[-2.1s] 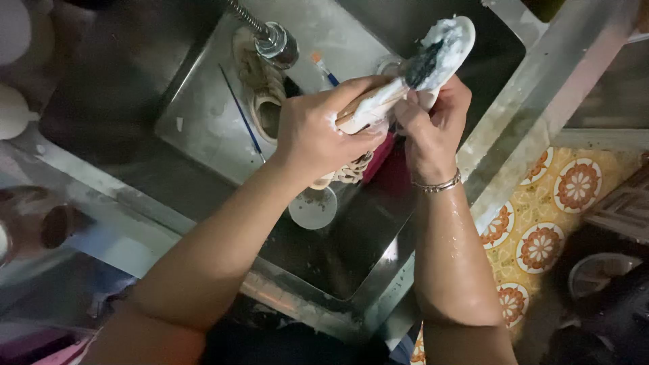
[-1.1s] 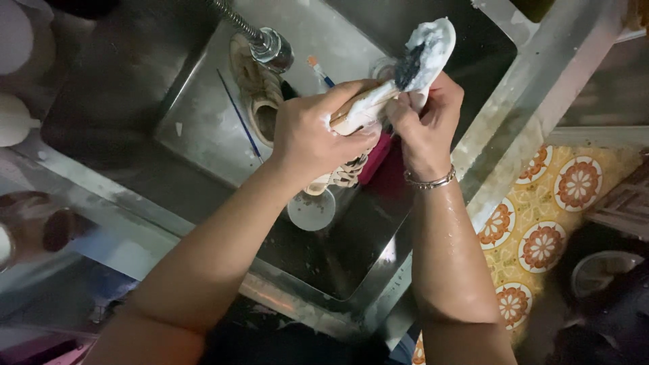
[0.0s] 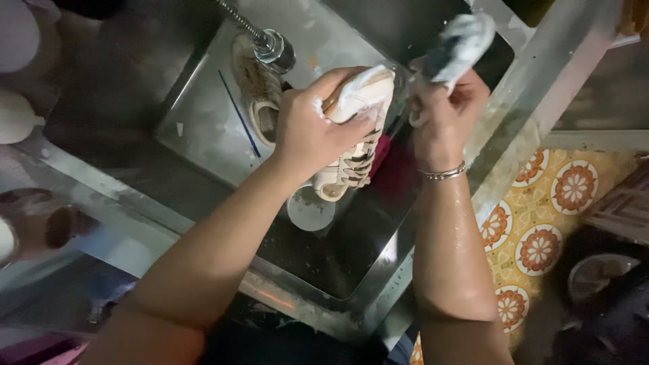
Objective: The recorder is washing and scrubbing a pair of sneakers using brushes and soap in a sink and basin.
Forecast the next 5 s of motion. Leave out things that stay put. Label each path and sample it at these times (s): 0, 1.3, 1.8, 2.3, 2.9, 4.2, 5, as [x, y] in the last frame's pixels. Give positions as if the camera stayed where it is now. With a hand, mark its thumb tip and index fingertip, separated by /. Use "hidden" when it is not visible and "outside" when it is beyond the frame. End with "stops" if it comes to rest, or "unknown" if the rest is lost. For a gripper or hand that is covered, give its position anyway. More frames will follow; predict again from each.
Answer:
cream striped sneaker with gum sole: [353, 137] [338, 138] [335, 146] [335, 157] [339, 150] [344, 151] [346, 132]
white scrub brush with orange handle: [453, 59] [407, 77] [386, 94] [361, 109] [393, 88] [380, 101] [424, 60]
left hand: [373, 110]/[366, 70] [366, 104]/[356, 62] [366, 112]/[355, 68] [366, 115]/[355, 73] [370, 116]/[360, 86] [372, 112]/[362, 69] [361, 103]/[344, 67]
right hand: [424, 83]/[426, 74] [392, 81]/[420, 72] [374, 101]/[398, 91] [352, 115]/[376, 103] [382, 95]/[403, 86] [373, 105]/[392, 98] [425, 58]/[430, 58]

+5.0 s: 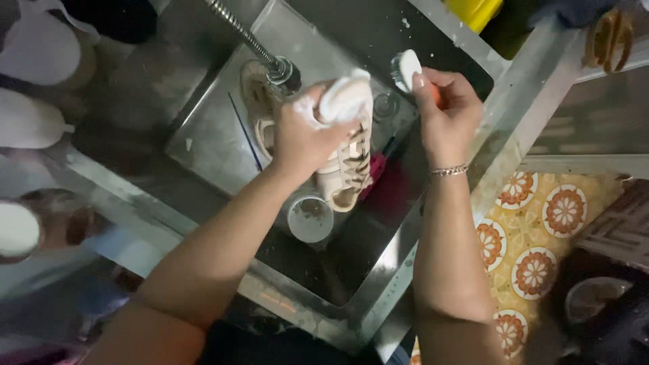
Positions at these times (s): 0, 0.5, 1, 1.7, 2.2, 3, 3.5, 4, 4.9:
cream striped sneaker with gum sole: [347, 142] [337, 128] [338, 109] [290, 142] [347, 176] [379, 189] [381, 191] [381, 212] [394, 206]
white scrub brush with orange handle: [418, 79] [378, 120] [403, 119] hidden hidden hidden hidden hidden [389, 273]
left hand: [361, 117]/[346, 85] [304, 65]/[310, 61] [303, 92]/[342, 88] [257, 150]/[283, 133] [305, 181]/[339, 171] [341, 187]/[365, 178] [352, 192]/[358, 184] [357, 212]/[365, 208] [360, 220]/[365, 194]
right hand: [419, 78]/[423, 78] [362, 180]/[358, 123] [398, 144]/[411, 129] [339, 229]/[340, 214] [349, 262]/[356, 258] [383, 280]/[390, 278] [371, 305]/[373, 294] [390, 288]/[397, 284] [395, 266]/[391, 267]

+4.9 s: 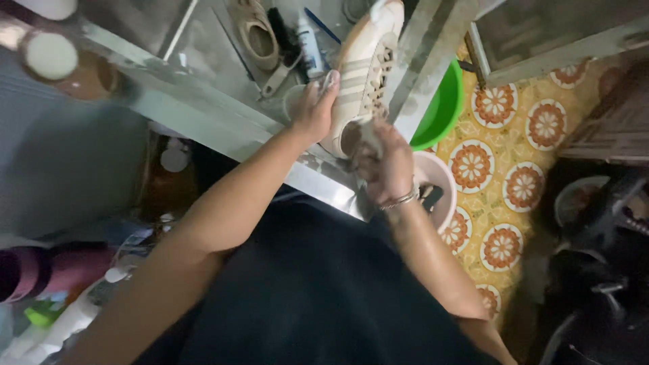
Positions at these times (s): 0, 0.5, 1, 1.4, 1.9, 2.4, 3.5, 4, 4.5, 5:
cream striped sneaker with gum sole: [363, 76] [351, 67] [285, 21] [254, 20] [290, 69] [271, 42] [277, 19] outside outside outside
white scrub brush with orange handle: [369, 139] [350, 126] [367, 112] hidden hidden hidden hidden hidden hidden hidden
left hand: [334, 88]/[338, 77] [325, 69]/[333, 76] [276, 53]/[265, 34] [218, 34]/[243, 25] [261, 62]/[278, 77] [253, 46]/[269, 54] [250, 20]/[257, 37] [274, 26]/[277, 27] [286, 17]/[289, 22] [277, 18]/[286, 22]
right hand: [373, 130]/[370, 133] [351, 147]/[356, 135] [371, 125]/[369, 114] [297, 105]/[298, 95] [301, 37]/[283, 46] [267, 21]/[259, 24] [274, 14]/[268, 11] outside outside outside

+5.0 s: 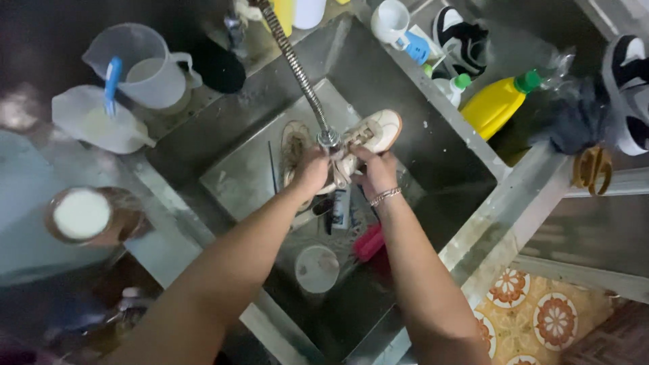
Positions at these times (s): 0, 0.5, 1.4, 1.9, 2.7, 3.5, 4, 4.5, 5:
cream striped sneaker with gum sole: [360, 145] [370, 139] [350, 137] [356, 141] [318, 177] [343, 144] [367, 132] [361, 131] [344, 159]
left hand: [332, 152]/[339, 155] [327, 156]/[323, 152] [325, 144]/[336, 149] [334, 152]/[337, 153] [305, 172]/[323, 178] [312, 147]/[310, 151] [324, 145]/[332, 148] [330, 145]/[337, 150] [338, 170]/[331, 164]
right hand: [356, 148]/[360, 141] [362, 139]/[372, 133] [343, 154]/[370, 129] [345, 154]/[356, 141] [329, 170]/[323, 166] [343, 152]/[356, 145] [364, 139]/[381, 137] [359, 140]/[373, 137] [355, 136]/[340, 141]

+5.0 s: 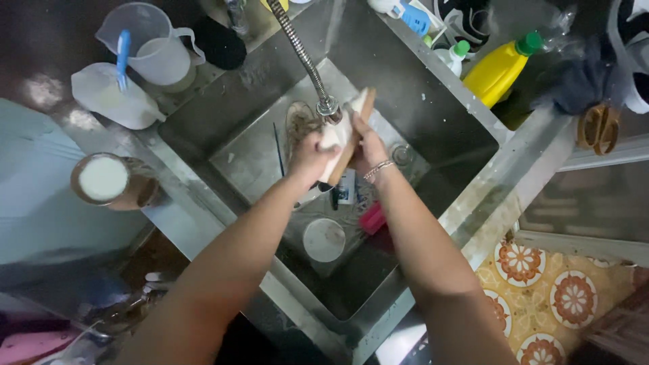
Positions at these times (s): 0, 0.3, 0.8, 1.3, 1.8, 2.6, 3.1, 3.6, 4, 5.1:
cream striped sneaker with gum sole: [345, 137] [335, 141] [330, 152] [329, 153] [340, 157] [346, 157] [348, 135] [355, 128] [360, 130] [413, 141]
left hand: [339, 147]/[332, 142] [343, 177]/[336, 168] [311, 127]/[324, 131] [321, 121]/[329, 124] [328, 128]/[335, 130] [336, 129]/[347, 133] [323, 130]/[329, 133] [321, 146]/[327, 132] [322, 142]/[326, 132] [356, 142]/[361, 152]
right hand: [355, 113]/[341, 120] [341, 119]/[328, 123] [341, 132]/[326, 129] [333, 132]/[321, 136] [336, 141]/[323, 139] [342, 136]/[329, 136] [350, 122]/[344, 121] [355, 116]/[348, 113] [360, 117]/[353, 116] [386, 154]/[433, 141]

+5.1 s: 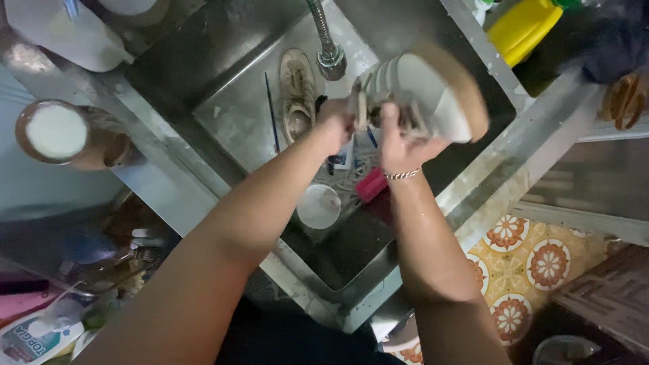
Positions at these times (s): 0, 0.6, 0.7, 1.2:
cream striped sneaker with gum sole: [421, 96] [372, 141] [375, 152] [494, 243]
left hand: [356, 96]/[362, 108] [335, 73]/[369, 79] [346, 80]/[373, 87] [418, 293]/[433, 225]
right hand: [391, 109]/[445, 96] [377, 216]/[404, 162] [385, 226]/[402, 179] [479, 272]/[480, 265]

